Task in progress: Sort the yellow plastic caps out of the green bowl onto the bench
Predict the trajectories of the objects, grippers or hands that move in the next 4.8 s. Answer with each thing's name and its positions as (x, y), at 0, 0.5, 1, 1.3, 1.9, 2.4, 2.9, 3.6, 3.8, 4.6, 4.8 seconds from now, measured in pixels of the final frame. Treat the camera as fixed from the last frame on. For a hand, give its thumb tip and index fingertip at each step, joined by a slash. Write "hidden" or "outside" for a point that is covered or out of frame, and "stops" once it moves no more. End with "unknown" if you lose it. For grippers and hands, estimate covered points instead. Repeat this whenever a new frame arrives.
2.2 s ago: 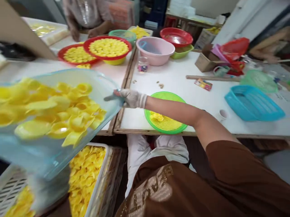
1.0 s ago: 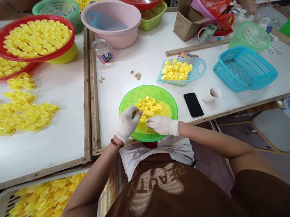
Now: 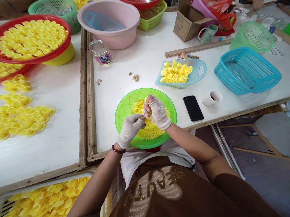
yellow plastic cap: hidden hidden hidden (148, 120) (136, 123) (53, 144) stops
yellow plastic cap: hidden hidden hidden hidden hidden hidden hidden (149, 124) (150, 124) (79, 128) (72, 136)
left hand: (146, 117)/(146, 121) (147, 119)/(146, 124) (148, 120)/(147, 124) (146, 118)/(146, 120) (128, 118)/(130, 119) (46, 143)/(47, 149) (132, 122)/(132, 124) (148, 120)/(145, 123) (149, 120)/(146, 123) (73, 130)/(77, 132) (68, 136)/(67, 139)
right hand: (150, 94)/(149, 105) (151, 94)/(150, 105) (151, 98)/(150, 107) (157, 97)/(160, 105) (150, 124)/(150, 127) (139, 136)/(144, 135) (147, 104)/(149, 110) (156, 96)/(154, 106) (157, 94)/(154, 105) (147, 132)/(148, 134) (142, 140)/(144, 137)

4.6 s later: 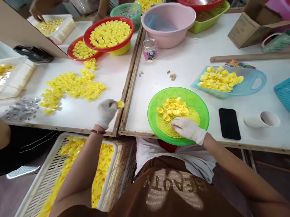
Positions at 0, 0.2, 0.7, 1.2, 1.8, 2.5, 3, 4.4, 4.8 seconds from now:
yellow plastic cap: (121, 104) (113, 109) stops
yellow plastic cap: hidden hidden hidden (175, 119) (174, 117) (155, 111) (107, 117) stops
left hand: (117, 104)/(119, 107) (111, 107)/(110, 110) (166, 114)/(166, 115) (178, 117)/(175, 119) (175, 115)/(172, 117) (150, 111)/(151, 113) (105, 115)/(103, 119) (181, 115)/(176, 117) (180, 115)/(176, 117)
right hand: (171, 127)/(172, 129) (164, 133)/(168, 131) (183, 103)/(184, 108) (194, 95)/(186, 105) (194, 95)/(189, 105) (174, 122)/(172, 122) (162, 130)/(165, 131) (199, 94)/(188, 105) (202, 92)/(193, 104)

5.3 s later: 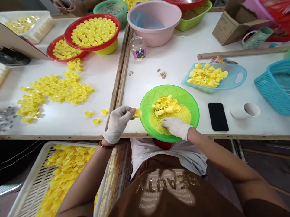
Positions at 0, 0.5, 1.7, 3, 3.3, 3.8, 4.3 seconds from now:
yellow plastic cap: (137, 113) (165, 115) (90, 124) stops
yellow plastic cap: hidden hidden hidden (163, 112) (157, 111) (166, 115) (166, 117)
left hand: (136, 109)/(135, 112) (165, 111)/(162, 116) (161, 115)/(161, 113) (162, 112)/(161, 110) (156, 110)/(156, 109) (164, 117)/(164, 117) (165, 117)/(165, 118)
right hand: (168, 126)/(164, 129) (171, 110)/(166, 109) (171, 103)/(176, 108) (186, 92)/(182, 105) (163, 115)/(165, 112) (167, 117)/(169, 114) (167, 118)/(169, 114)

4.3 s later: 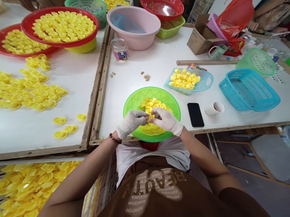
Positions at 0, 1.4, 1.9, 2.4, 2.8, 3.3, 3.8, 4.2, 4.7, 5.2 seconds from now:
yellow plastic cap: (150, 118) (78, 109) stops
yellow plastic cap: hidden (152, 116) (154, 118) (155, 117) (154, 116) (154, 116) (152, 116) (151, 115) (144, 117) (104, 104)
left hand: (149, 118)/(149, 119) (145, 121)/(150, 122) (152, 115)/(152, 115) (152, 117)/(152, 115) (152, 116)/(151, 114) (152, 117)/(152, 115) (151, 114)/(150, 114) (150, 112)/(148, 112) (143, 114)/(140, 119) (99, 102)/(100, 104)
right hand: (151, 120)/(153, 116) (157, 101)/(157, 108) (167, 93)/(162, 103) (164, 97)/(162, 106) (158, 106)/(159, 112) (157, 108)/(157, 110) (153, 112)/(154, 114) (157, 108)/(158, 110) (143, 121)/(144, 115) (152, 128)/(151, 128)

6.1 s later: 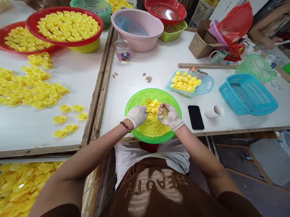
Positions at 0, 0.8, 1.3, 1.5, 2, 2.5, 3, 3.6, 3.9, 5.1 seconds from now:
yellow plastic cap: hidden hidden hidden hidden (159, 122) (155, 115) (155, 115) (140, 111) (41, 123) (50, 133)
left hand: (147, 113)/(146, 114) (153, 117)/(151, 115) (158, 118)/(154, 121) (158, 123)/(156, 122) (156, 122)/(158, 119) (153, 115)/(153, 113) (156, 115)/(153, 115) (136, 111)/(135, 111) (40, 123)/(42, 124) (160, 118)/(156, 118)
right hand: (163, 103)/(163, 106) (169, 96)/(166, 105) (172, 96)/(168, 105) (172, 96)/(168, 104) (173, 98)/(167, 107) (156, 114)/(156, 114) (156, 116)/(158, 114) (154, 126)/(151, 126) (144, 133)/(149, 134) (174, 96)/(167, 106)

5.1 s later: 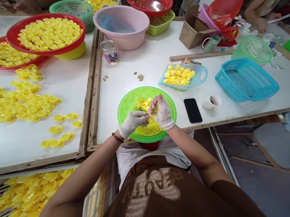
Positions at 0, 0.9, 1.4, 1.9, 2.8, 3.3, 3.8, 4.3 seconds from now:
yellow plastic cap: (150, 119) (150, 117) (51, 121) (39, 137) stops
left hand: (152, 117)/(150, 117) (149, 117)/(148, 116) (46, 120)/(47, 119) (29, 130)/(30, 133) (139, 111)/(141, 111) (147, 120)/(148, 116) (149, 122)/(148, 111) (150, 122)/(150, 111)
right hand: (161, 93)/(157, 104) (164, 91)/(162, 103) (143, 134)/(145, 133) (147, 110)/(149, 112) (155, 103)/(161, 109) (157, 93)/(157, 103) (158, 92)/(155, 103) (161, 92)/(157, 104)

